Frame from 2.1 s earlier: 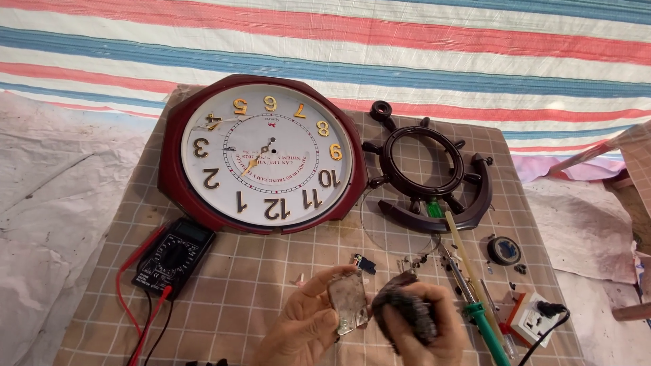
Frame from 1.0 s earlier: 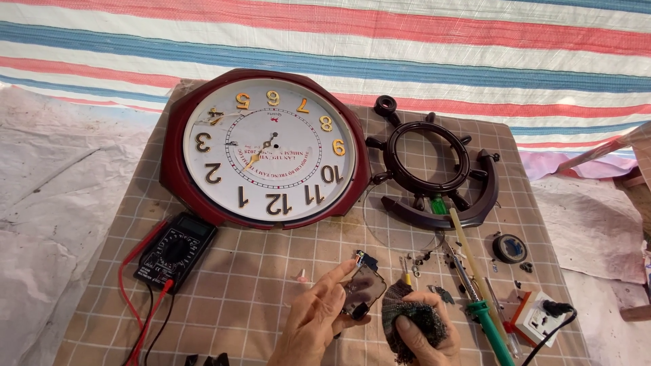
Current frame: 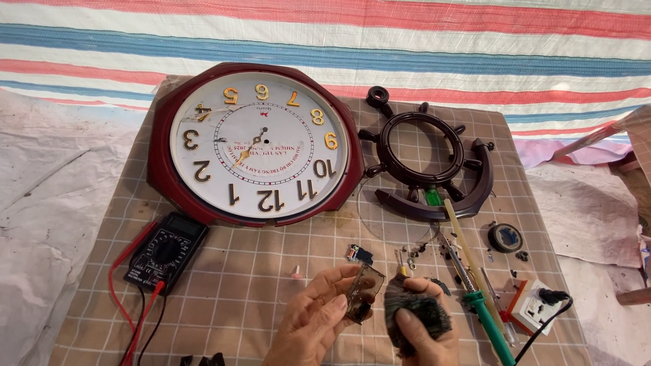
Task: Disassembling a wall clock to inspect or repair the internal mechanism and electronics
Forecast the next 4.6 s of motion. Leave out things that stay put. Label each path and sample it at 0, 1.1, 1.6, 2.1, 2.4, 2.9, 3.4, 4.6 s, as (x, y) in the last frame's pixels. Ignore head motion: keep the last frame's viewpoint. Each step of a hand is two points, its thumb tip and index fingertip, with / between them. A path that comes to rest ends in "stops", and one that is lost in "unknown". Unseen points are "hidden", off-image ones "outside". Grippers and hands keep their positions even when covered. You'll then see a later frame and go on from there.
translucent plastic clock movement cover: (363, 293) (361, 303) (359, 302) (362, 308) (362, 309) (358, 302) stops
dark knitted cleaning rag: (416, 313) (389, 309) (395, 316) (391, 319) (391, 320) (399, 320) (390, 318) (426, 329)
left hand: (345, 298)/(359, 269) (354, 312)/(364, 283) (351, 316)/(361, 278) (356, 321)/(369, 288) (357, 324)/(368, 290) (348, 312)/(357, 279) (355, 317)/(367, 284) (339, 315)/(354, 277)
right hand: (398, 311)/(411, 286) (366, 297)/(386, 285) (381, 334)/(391, 296) (373, 340)/(381, 302) (373, 337)/(379, 303) (378, 318)/(391, 303) (381, 330)/(376, 309) (416, 320)/(417, 310)

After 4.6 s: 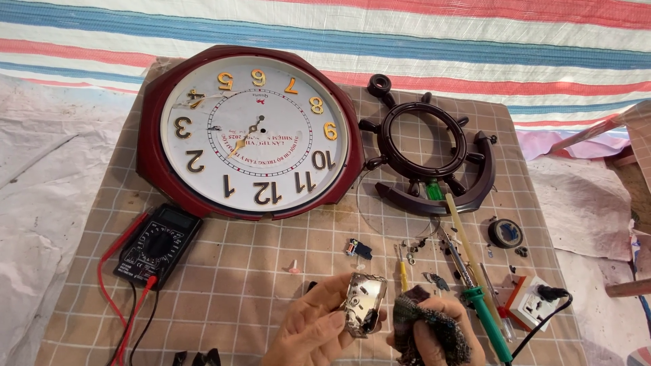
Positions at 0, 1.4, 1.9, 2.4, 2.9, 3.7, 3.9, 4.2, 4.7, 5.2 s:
translucent plastic clock movement cover: (364, 304) (376, 315) (381, 312) (382, 317) (390, 323) (387, 323) (385, 323) (385, 324) (378, 315) (301, 271)
dark knitted cleaning rag: (429, 328) (407, 350) (382, 350) (412, 346) (414, 341) (414, 343) (407, 343) (410, 340) (412, 341) (476, 332)
left hand: (343, 317)/(358, 277) (356, 330)/(373, 290) (365, 337)/(378, 298) (365, 337)/(374, 297) (377, 348)/(383, 307) (379, 346)/(383, 306) (381, 352)/(384, 310) (379, 351)/(385, 311) (365, 330)/(376, 293) (290, 293)/(293, 251)
right hand: (420, 320)/(421, 309) outside/(403, 328) (371, 349)/(381, 320) (395, 350)/(406, 316) (389, 322)/(394, 330) (388, 340)/(411, 310) (385, 345)/(402, 305) (391, 347)/(403, 306) (388, 327)/(395, 325) (465, 319)/(474, 316)

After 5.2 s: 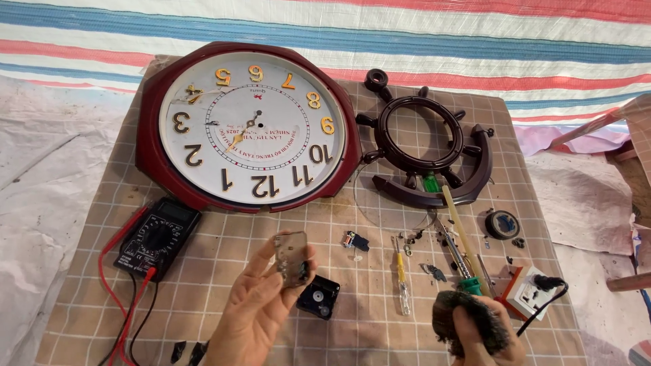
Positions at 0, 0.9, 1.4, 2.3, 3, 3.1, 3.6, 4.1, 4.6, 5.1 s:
translucent plastic clock movement cover: (292, 259) (312, 327) (320, 334) (338, 313) (333, 308) (321, 301) (308, 290) (269, 279) (289, 282) (333, 294)
dark knitted cleaning rag: (468, 320) (439, 355) outside (366, 353) (425, 338) (441, 322) (447, 283) stops
small white gear with metal pin: (356, 258) (356, 258) (356, 258) (356, 258) (356, 258) (356, 258) (356, 258) (355, 258) (358, 279) (374, 331)
left hand: (280, 280)/(284, 240) (297, 341)/(314, 294) (295, 341)/(322, 314) (320, 322)/(333, 299) (320, 319)/(329, 290) (308, 308)/(319, 284) (288, 294)/(305, 272) (245, 280)/(266, 263) (266, 284)/(286, 269) (312, 293)/(334, 278)
right hand: (457, 307)/(466, 304) (422, 350)/(422, 337) outside/(378, 354) (349, 359)/(352, 328) (404, 327)/(411, 307) (430, 313)/(438, 299) (435, 290)/(458, 278) (358, 261)/(358, 252) (358, 284)/(358, 277) (374, 331)/(372, 326)

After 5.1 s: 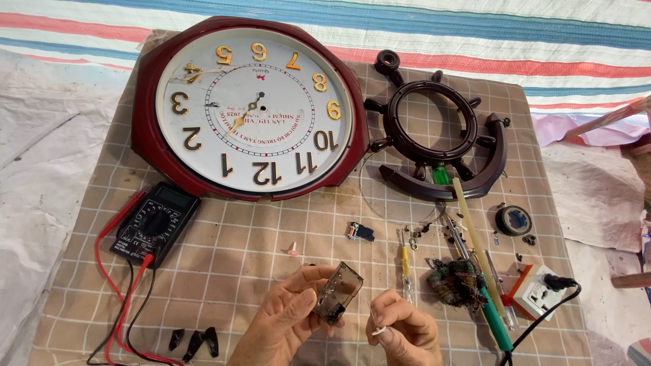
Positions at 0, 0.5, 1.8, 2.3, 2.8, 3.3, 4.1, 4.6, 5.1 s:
translucent plastic clock movement cover: (338, 292) (337, 294) (312, 281) (244, 259) (250, 271) (282, 278) (281, 274) (305, 279) (317, 287)
small white gear with metal pin: (378, 330) (379, 334) (362, 273) (358, 265) (358, 265) (358, 265) (358, 265) (361, 264) (353, 293)
small pinkish plastic gear: (292, 249) (292, 249) (292, 249) (292, 249) (301, 253) (315, 259) (301, 237) stops
left hand: (315, 290)/(339, 274) (310, 291)/(331, 285) (290, 288)/(307, 279) (216, 271)/(233, 260) (223, 281)/(241, 269) (257, 283)/(267, 281) (254, 281)/(266, 276) (278, 280)/(298, 266) (283, 277)/(317, 269)
right hand: (379, 330)/(377, 325) (379, 332)/(376, 330) (366, 279)/(367, 276) (362, 268)/(368, 255) (290, 248)/(285, 240) (323, 262)/(323, 257) (359, 248)/(358, 240) (363, 274)/(360, 257) (360, 295)/(359, 292)

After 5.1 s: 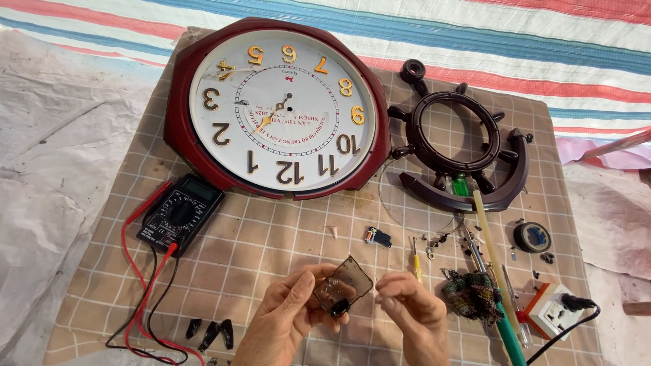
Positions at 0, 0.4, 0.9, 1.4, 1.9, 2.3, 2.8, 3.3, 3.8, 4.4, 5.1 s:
translucent plastic clock movement cover: (343, 288) (364, 301) (357, 310) (362, 324) (363, 329) (365, 311) (373, 317) (360, 327) (361, 333) (364, 319) (366, 321)
small white gear with metal pin: (377, 297) (381, 330) (385, 339) (390, 349) (395, 361) (422, 358) (414, 348) (400, 364) outside outside outside
left hand: (311, 275)/(343, 270) (344, 289)/(363, 277) (355, 304)/(364, 295) (355, 318)/(367, 306) (361, 322)/(370, 313) (347, 303)/(358, 288) (354, 317)/(360, 296) (352, 326)/(380, 316) (352, 330)/(379, 310) (348, 309)/(354, 305) (347, 308)/(354, 300)
right hand: (382, 300)/(381, 296) (384, 335)/(382, 332) (388, 351)/(387, 349) (379, 351)/(382, 352) (396, 355)/(393, 353) (421, 355)/(420, 350) (418, 349)/(417, 344) (403, 358)/(401, 355) (394, 364)/(393, 358) (425, 365)/(427, 363) outside/(413, 365)

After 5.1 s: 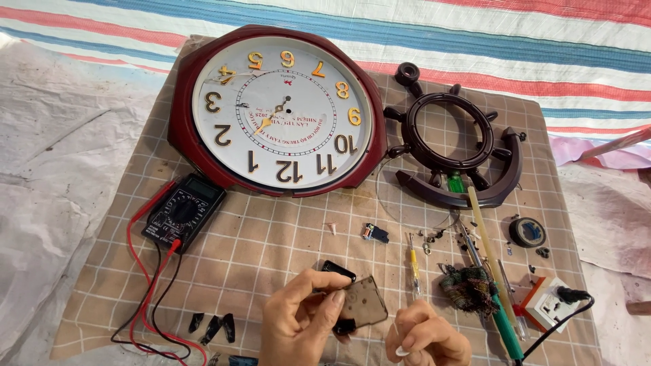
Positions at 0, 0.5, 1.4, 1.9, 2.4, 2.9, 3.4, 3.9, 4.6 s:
translucent plastic clock movement cover: (360, 305) (361, 303) (351, 304) (351, 310) (351, 309) (352, 311) (360, 283) (360, 280) (363, 286)
small white gear with metal pin: (402, 351) (389, 333) (376, 341) (378, 343) (377, 341) (380, 338) (397, 325) (393, 319) (389, 300)
left hand: (341, 293)/(348, 287) (337, 295)/(349, 278) (344, 302)/(355, 293) (335, 311)/(361, 295) (333, 309)/(363, 293) (344, 308)/(353, 296) (345, 293)/(350, 265) (352, 304)/(342, 266) (355, 306)/(348, 274)
right hand: (408, 349)/(405, 346) (383, 350)/(387, 333) (380, 336)/(379, 336) (381, 337)/(380, 337) (381, 334)/(380, 335) (384, 331)/(379, 330) (402, 321)/(398, 320) (399, 316)/(395, 313) (382, 309)/(389, 303)

